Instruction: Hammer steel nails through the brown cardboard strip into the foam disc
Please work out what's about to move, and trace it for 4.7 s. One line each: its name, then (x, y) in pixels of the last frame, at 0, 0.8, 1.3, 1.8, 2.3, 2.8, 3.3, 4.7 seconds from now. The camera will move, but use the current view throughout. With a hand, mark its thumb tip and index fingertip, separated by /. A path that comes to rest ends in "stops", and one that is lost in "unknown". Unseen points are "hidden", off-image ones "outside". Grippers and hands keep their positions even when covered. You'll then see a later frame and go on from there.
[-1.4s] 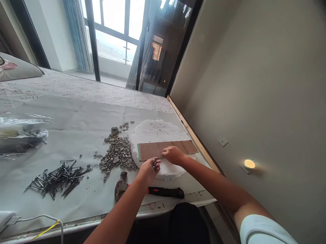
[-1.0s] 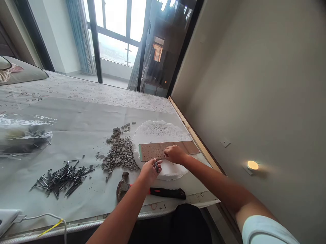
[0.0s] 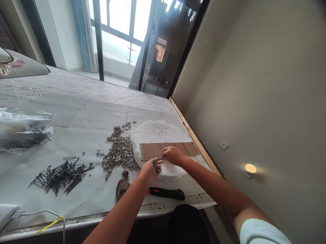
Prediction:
handful of steel nails: (156, 165) (156, 166) (156, 167) (156, 167) (156, 166) (158, 168) (116, 177) hidden
left hand: (158, 159)/(158, 158) (158, 160)/(158, 159) (157, 160)/(158, 159) (158, 160)/(158, 159) (158, 160)/(158, 159) (158, 161)/(161, 160) (121, 171)/(122, 170) (113, 184)/(112, 181)
right hand: (164, 155)/(165, 158) (164, 156)/(164, 157) (165, 156)/(165, 158) (164, 156)/(165, 158) (167, 150)/(166, 152) (161, 158)/(160, 160) (144, 236)/(139, 238) (188, 195)/(183, 190)

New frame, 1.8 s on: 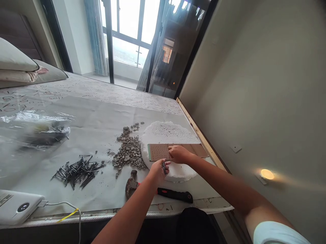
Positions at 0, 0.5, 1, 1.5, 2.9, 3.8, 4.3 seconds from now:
brown cardboard strip: (177, 150) (177, 150) (177, 150) (177, 150) (177, 150) (175, 145) (169, 145)
handful of steel nails: (165, 167) (164, 166) (166, 168) (126, 173) hidden (123, 181) (123, 181)
left hand: (166, 160)/(166, 159) (166, 160)/(166, 159) (167, 161)/(169, 160) (131, 169)/(132, 168) (123, 182)/(122, 178) (148, 148)/(149, 147) (140, 143)/(138, 144)
right hand: (172, 156)/(173, 159) (175, 150)/(174, 152) (170, 159)/(168, 160) (154, 234)/(149, 235) (197, 197)/(192, 191) (212, 151)/(208, 149) (210, 158)/(206, 153)

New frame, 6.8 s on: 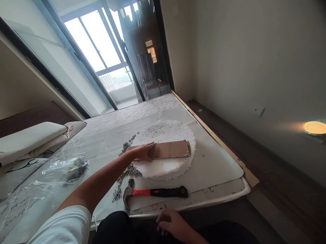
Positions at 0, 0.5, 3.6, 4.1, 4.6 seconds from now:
brown cardboard strip: (159, 150) (160, 150) (155, 162) stops
right hand: (159, 226)/(158, 224) (160, 227)/(158, 224) (169, 215)/(168, 190) (168, 203)/(168, 191) (178, 221)/(174, 208)

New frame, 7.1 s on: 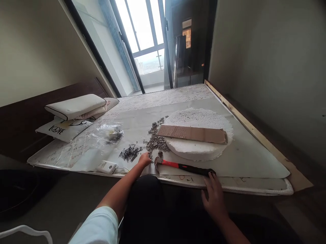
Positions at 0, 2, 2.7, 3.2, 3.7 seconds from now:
brown cardboard strip: (192, 134) (192, 134) (192, 134) (184, 131) (189, 128)
left hand: (149, 160)/(150, 154) (142, 155)/(144, 153) (140, 155)/(141, 153) (164, 118)/(163, 117) (172, 117)/(172, 119)

